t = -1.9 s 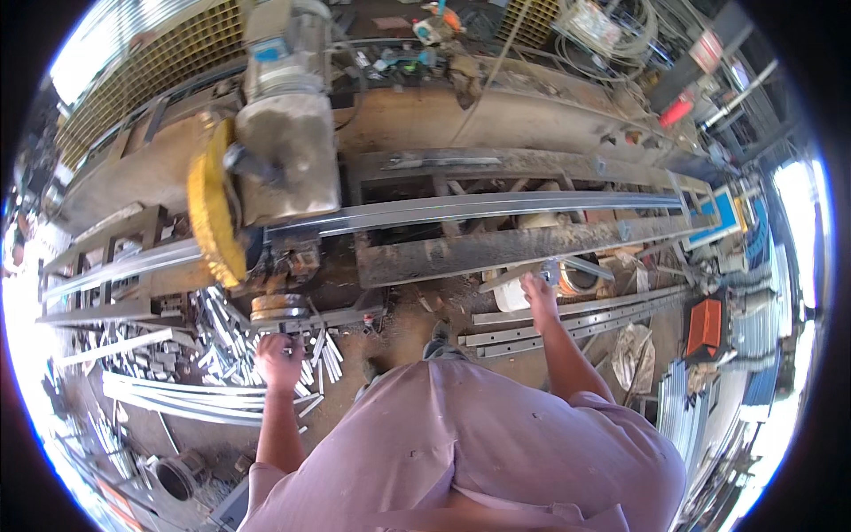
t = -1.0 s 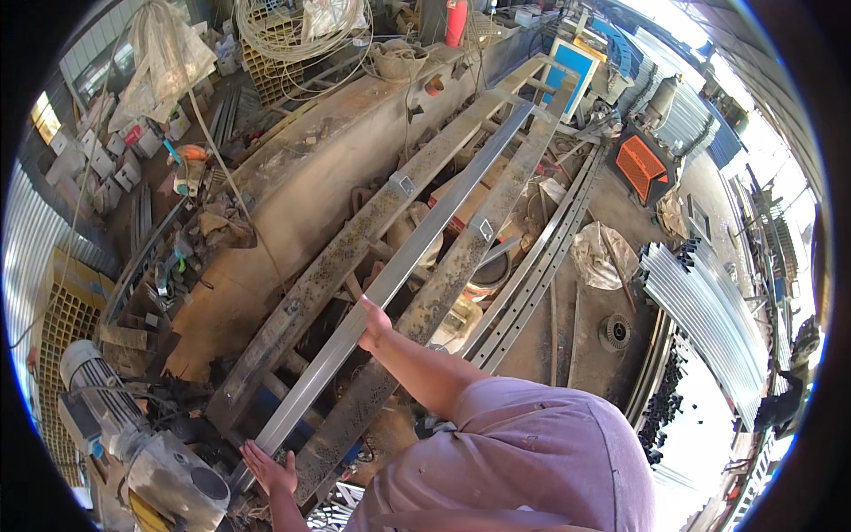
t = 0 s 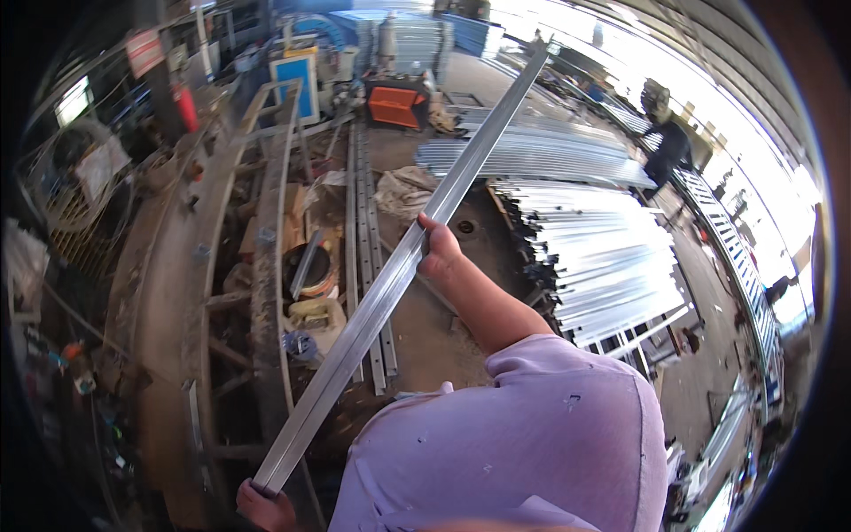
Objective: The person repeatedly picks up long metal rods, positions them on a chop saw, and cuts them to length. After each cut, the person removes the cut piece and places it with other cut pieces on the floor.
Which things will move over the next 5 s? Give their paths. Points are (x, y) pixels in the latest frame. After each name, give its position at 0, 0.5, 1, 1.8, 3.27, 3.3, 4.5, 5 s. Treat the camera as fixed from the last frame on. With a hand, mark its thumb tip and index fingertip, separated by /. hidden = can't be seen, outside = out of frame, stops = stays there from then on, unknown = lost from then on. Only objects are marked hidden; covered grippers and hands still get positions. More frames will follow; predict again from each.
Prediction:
pair of shorter square metal tubes: (423, 234) (482, 254) (501, 222) (528, 183) (512, 176) (511, 175) hidden hidden
left hand: (268, 485)/(248, 480) (276, 427)/(247, 405) (316, 335)/(296, 302) (406, 193)/(403, 179) (435, 160)/(433, 151) (435, 160)/(433, 150) (388, 367)/(375, 370) (413, 451)/(402, 460)
right hand: (419, 212)/(410, 223) (486, 238)/(479, 244) (511, 198)/(499, 205) (570, 243)/(563, 251) (513, 280)/(516, 301) (512, 281)/(515, 301) (492, 259)/(486, 259) (449, 295)/(445, 295)

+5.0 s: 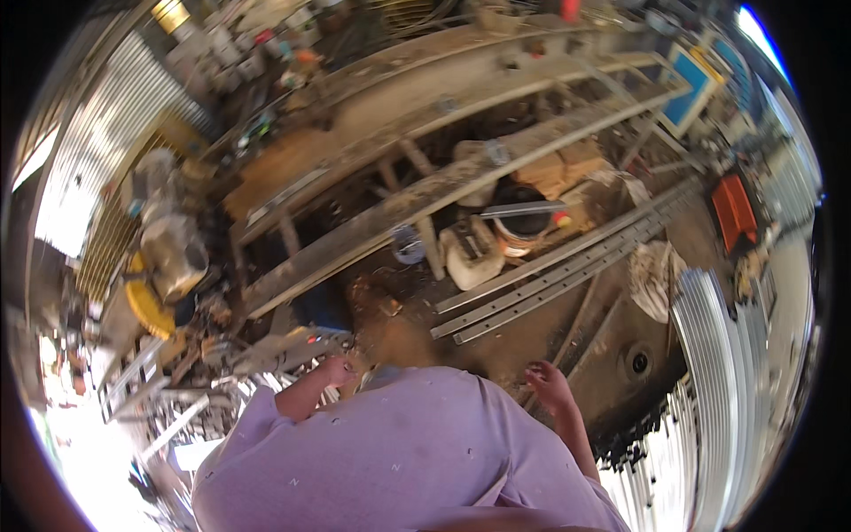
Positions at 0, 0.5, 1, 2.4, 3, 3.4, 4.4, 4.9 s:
pair of long square metal tubes: (126, 372) (126, 372) (130, 355) (141, 349) (221, 288) (240, 249) (310, 228) (341, 213)
left hand: (357, 377)/(350, 368) (223, 432)/(220, 431) (177, 342)/(174, 335) (180, 344)/(170, 333) (289, 442)/(279, 435) (282, 369)/(275, 353) (356, 222)/(351, 195) (349, 224)/(344, 199)
right hand: (524, 372)/(528, 366) (410, 303)/(419, 295) (339, 276)/(370, 241) (303, 286)/(316, 239) (268, 276)/(262, 265) (398, 197)/(387, 180) unknown

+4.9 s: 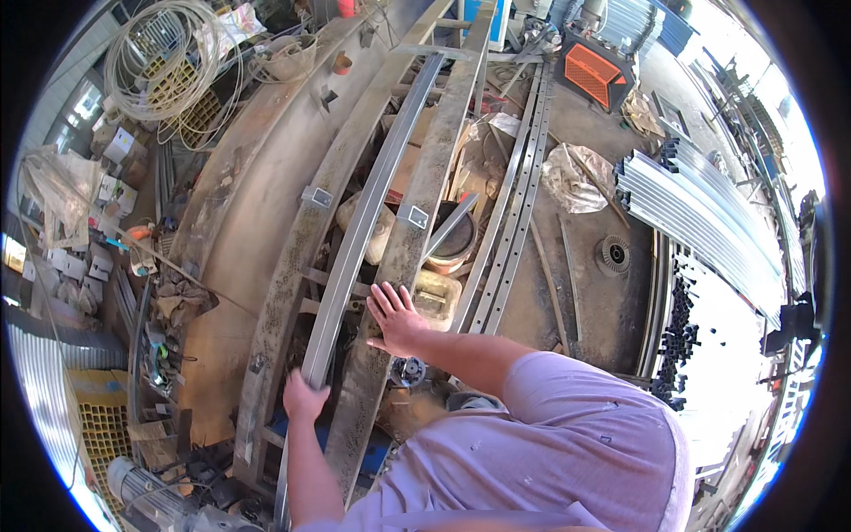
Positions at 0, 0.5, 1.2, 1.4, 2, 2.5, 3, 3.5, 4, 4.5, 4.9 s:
pair of long square metal tubes: (308, 386) (310, 388) (285, 511) (283, 519) (288, 514) stops
left hand: (327, 391)/(299, 373) (323, 398)/(302, 382) (382, 477)/(355, 467) (410, 514)/(390, 515) outside outside outside stops

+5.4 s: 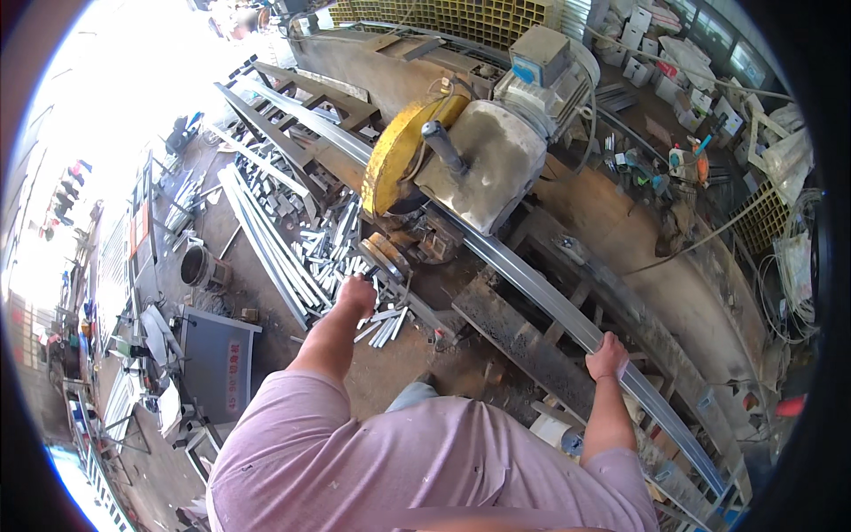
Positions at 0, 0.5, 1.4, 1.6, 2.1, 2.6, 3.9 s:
pair of long square metal tubes: (481, 243) (486, 243) (499, 239) (502, 239) (497, 241) stops

